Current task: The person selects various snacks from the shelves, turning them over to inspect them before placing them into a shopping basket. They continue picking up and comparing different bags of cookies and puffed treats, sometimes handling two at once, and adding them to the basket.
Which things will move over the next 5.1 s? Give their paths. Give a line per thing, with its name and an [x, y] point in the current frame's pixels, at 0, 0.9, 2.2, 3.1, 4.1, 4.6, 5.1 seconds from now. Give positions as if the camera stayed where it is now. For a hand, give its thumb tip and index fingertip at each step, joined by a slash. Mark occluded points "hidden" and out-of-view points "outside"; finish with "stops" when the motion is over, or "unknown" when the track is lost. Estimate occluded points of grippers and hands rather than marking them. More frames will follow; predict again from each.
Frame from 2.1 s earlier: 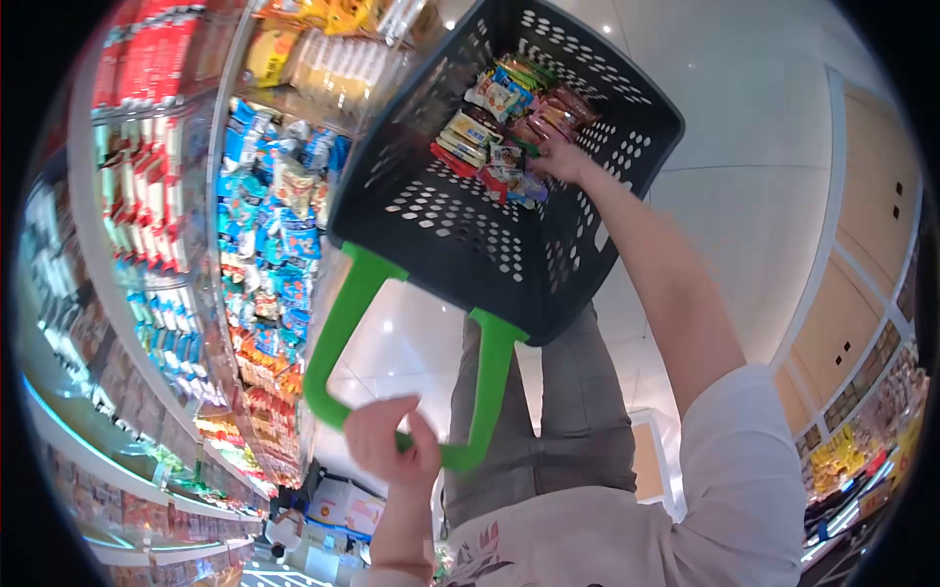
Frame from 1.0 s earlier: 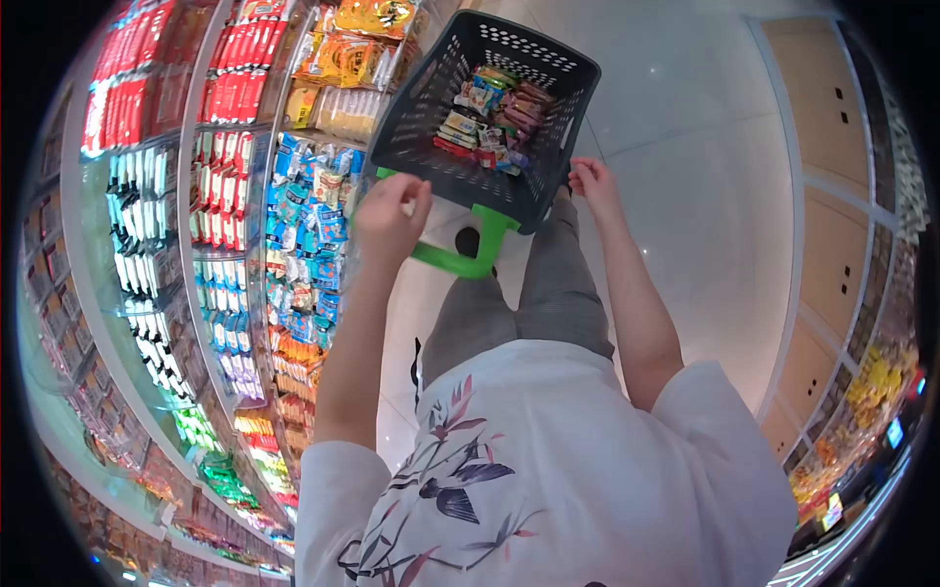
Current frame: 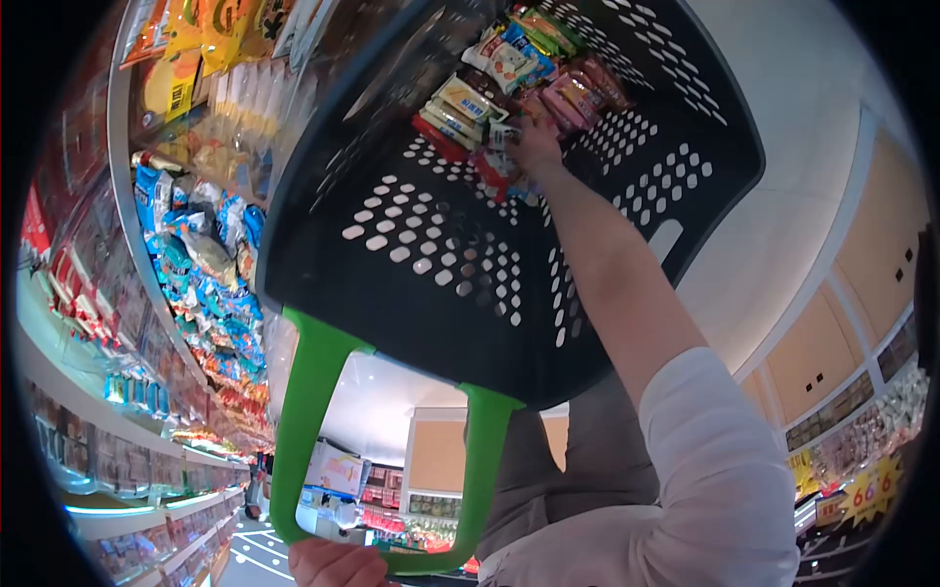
black shopping basket with green handle: [492, 213] [499, 176] [517, 160] [513, 176] [521, 166] [537, 182] [594, 235]
small green snack packet: [546, 29] [574, 50] [540, 91] [520, 177] [540, 177] stops
small white and brown snack packet: [504, 136] [555, 21] stops
small pale purple snack packet: [526, 183] [526, 183] [526, 183] [504, 168] [566, 87] [574, 79] [684, 131]
left hand: [397, 579]/[376, 565] [391, 561]/[381, 555] [393, 570]/[379, 561] [397, 570]/[379, 559] [397, 570]/[383, 558] [409, 578]/[384, 563] outside
right hand: [507, 145]/[522, 119] [558, 55]/[576, 56] [559, 87]/[549, 96] [502, 152]/[516, 158] [569, 110]/[575, 57] [567, 96]/[607, 61] [614, 301]/[605, 261]

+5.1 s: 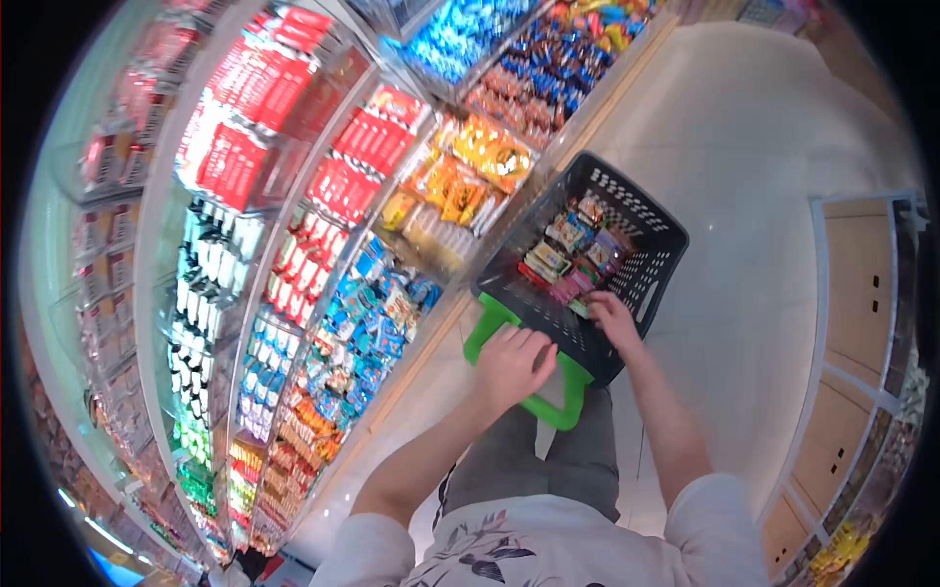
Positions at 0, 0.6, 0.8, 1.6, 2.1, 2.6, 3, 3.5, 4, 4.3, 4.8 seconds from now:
black shopping basket with green handle: [580, 271] [648, 187] [658, 170] [634, 158] [631, 157] [645, 149] stops
yellow-orange rice cracker packets: [452, 194] [452, 194] [452, 194] [452, 194] [453, 186] [446, 182] [470, 168] [483, 140] [446, 123] [456, 131] [439, 160]
left hand: [549, 349]/[543, 347] [652, 205]/[641, 209] [672, 177]/[657, 182] [474, 226]/[459, 226] [473, 210]/[454, 203] [425, 184]/[424, 183] [398, 137]/[431, 129] [444, 157]/[437, 134] [361, 170]/[391, 148] [373, 161]/[380, 141] [388, 162]/[374, 138]
right hand: [594, 304]/[591, 297] [660, 227]/[663, 222] [671, 200]/[674, 200] [690, 176]/[682, 189] [691, 178]/[682, 191] [607, 134]/[607, 122] [474, 156]/[489, 139] [495, 82]/[483, 101] [515, 83]/[503, 101] [525, 102]/[510, 107] [477, 137]/[464, 150]

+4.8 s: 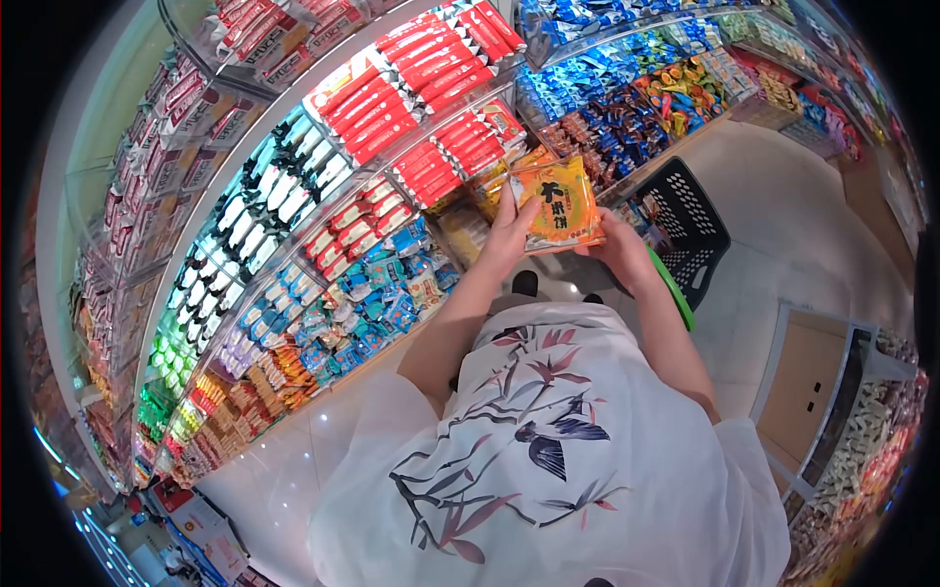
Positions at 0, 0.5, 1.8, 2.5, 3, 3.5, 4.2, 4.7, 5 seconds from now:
yellow-orange rice cracker packets: [555, 204] [569, 219] [502, 199] [502, 177] [490, 176] [539, 146] [539, 169] [500, 168] [502, 165]
red wafer packets: [491, 32] [491, 32] [487, 28] [485, 24] [527, 38] [519, 174] [543, 186] [547, 195] [548, 198]
left hand: [536, 198]/[519, 166] [554, 209]/[550, 190] [489, 204]/[488, 188] [496, 186]/[438, 149] [481, 189]/[490, 177] [521, 181]/[519, 169] [522, 196]/[524, 188] [511, 178]/[520, 183] [522, 190]/[516, 185]
right hand: [602, 211]/[581, 208] [578, 215]/[581, 212] [487, 61]/[521, 36] [479, 55]/[516, 30] [530, 62]/[564, 54] [537, 221]/[556, 169] [586, 172]/[565, 167] [573, 191]/[565, 179] [563, 202]/[563, 178]

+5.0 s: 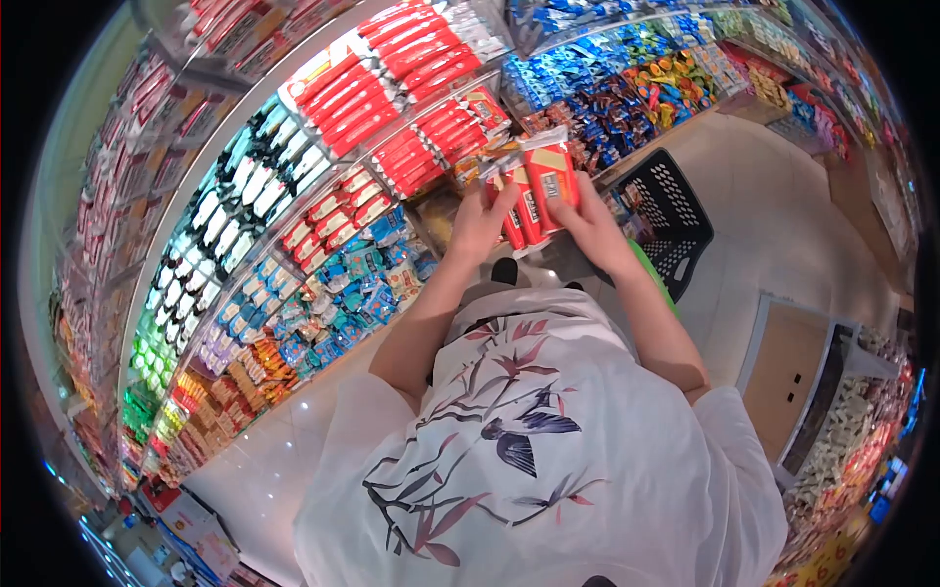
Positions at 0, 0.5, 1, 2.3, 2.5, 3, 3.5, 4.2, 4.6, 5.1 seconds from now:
black shopping basket with green handle: [654, 223] [654, 223] [654, 223] [654, 223] [654, 223] [692, 213] [676, 229] [649, 221] [640, 220] [636, 222]
yellow-orange rice cracker packets: [488, 158] [642, 199] [738, 240] [627, 220] stops
red wafer packets: [535, 194] [629, 252] [705, 274] [636, 214] [645, 217] stops
left hand: [508, 185]/[501, 179] [634, 239]/[620, 226] [716, 261]/[701, 227] [624, 230]/[611, 226] [621, 229]/[610, 230] [673, 193]/[664, 188] [546, 249]/[542, 252] [491, 245]/[486, 246] [486, 239]/[474, 235] [460, 223]/[441, 201]
right hand: [552, 200]/[552, 173] [660, 251]/[646, 235] [732, 268]/[716, 253] [646, 217]/[651, 214] [646, 221]/[650, 217] [701, 243]/[693, 245] [723, 266]/[712, 269] [666, 255]/[660, 258] stops

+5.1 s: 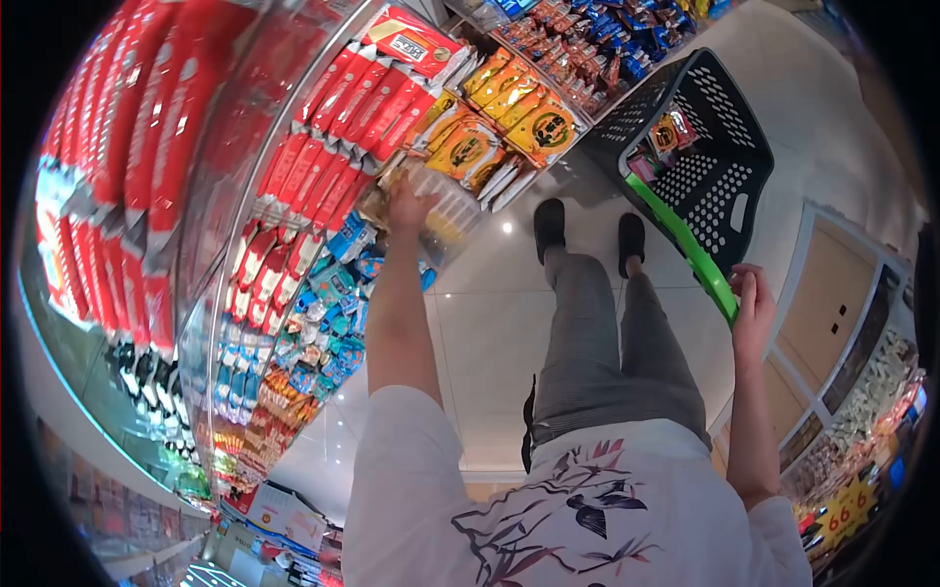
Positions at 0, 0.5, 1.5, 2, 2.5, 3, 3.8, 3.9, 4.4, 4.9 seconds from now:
black shopping basket with green handle: [690, 169] [685, 165] [717, 168] [717, 168] [717, 168] [717, 168] [716, 143] [713, 137] [758, 145] [841, 159]
clear and white packets of round crackers: [426, 200] [414, 196] [693, 487] [821, 521] [850, 539] hidden [748, 90] [732, 83] [825, 116] [825, 116]
left hand: [438, 197]/[404, 172] [410, 187]/[403, 164] [575, 344]/[582, 280] [671, 342]/[680, 300] [771, 353]/[778, 270] [830, 276]/[840, 204] [775, 250]/[755, 250] [780, 247]/[754, 250] [794, 251]/[791, 245] [870, 178]/[855, 175]
right hand: [749, 273]/[737, 272] [750, 271]/[737, 269] [705, 345]/[688, 316] [794, 297]/[767, 295] [821, 366]/[801, 347] [835, 306]/[826, 275] [674, 109]/[671, 111] [665, 105]/[664, 107] [706, 162]/[710, 155] [844, 201]/[836, 194]

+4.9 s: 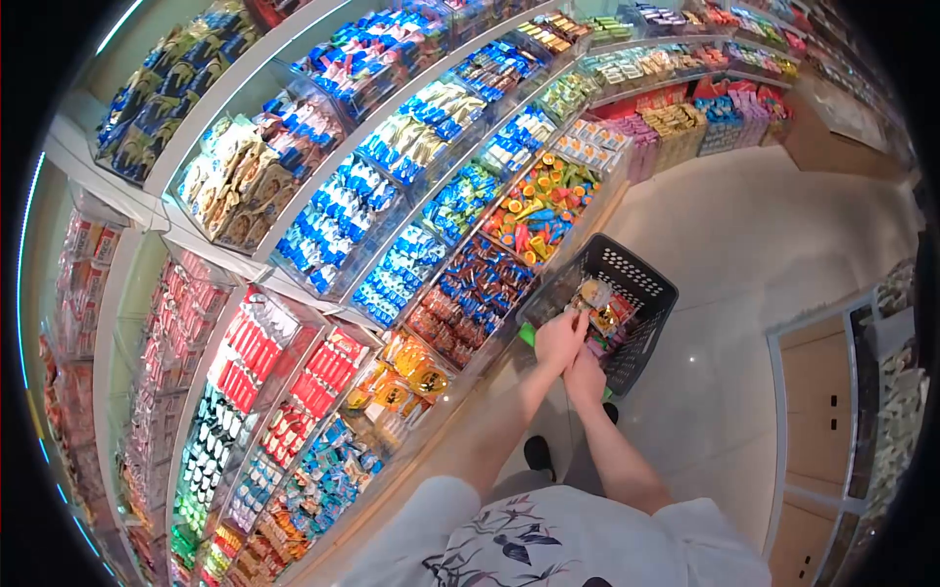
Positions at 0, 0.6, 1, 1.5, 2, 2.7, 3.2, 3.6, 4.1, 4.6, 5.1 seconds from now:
black shopping basket with green handle: [607, 311] [654, 245] [654, 220] [643, 197] [557, 116] stops
blue and cream wafer packets: [452, 112] [452, 112] [452, 112] [452, 112] [452, 112] [431, 108] [433, 107] [438, 114] [463, 156] [483, 161] [496, 155]
left hand: [584, 314]/[575, 323] [644, 236]/[634, 248] [657, 211]/[648, 226] [644, 189]/[643, 196] [433, 131]/[426, 122] [442, 123]/[433, 109] [456, 130]/[447, 113] [453, 125]/[437, 116] [457, 150]/[468, 147] [469, 148]/[484, 143] [485, 150]/[496, 147]
right hand: [571, 350]/[576, 348] [633, 264]/[636, 263] [645, 240]/[647, 243] [656, 222]/[660, 226] [481, 119]/[479, 92] [448, 110]/[433, 99] [448, 110]/[429, 99] [449, 111]/[430, 97] [466, 158]/[463, 143] [506, 123]/[498, 133] [510, 144]/[506, 134]

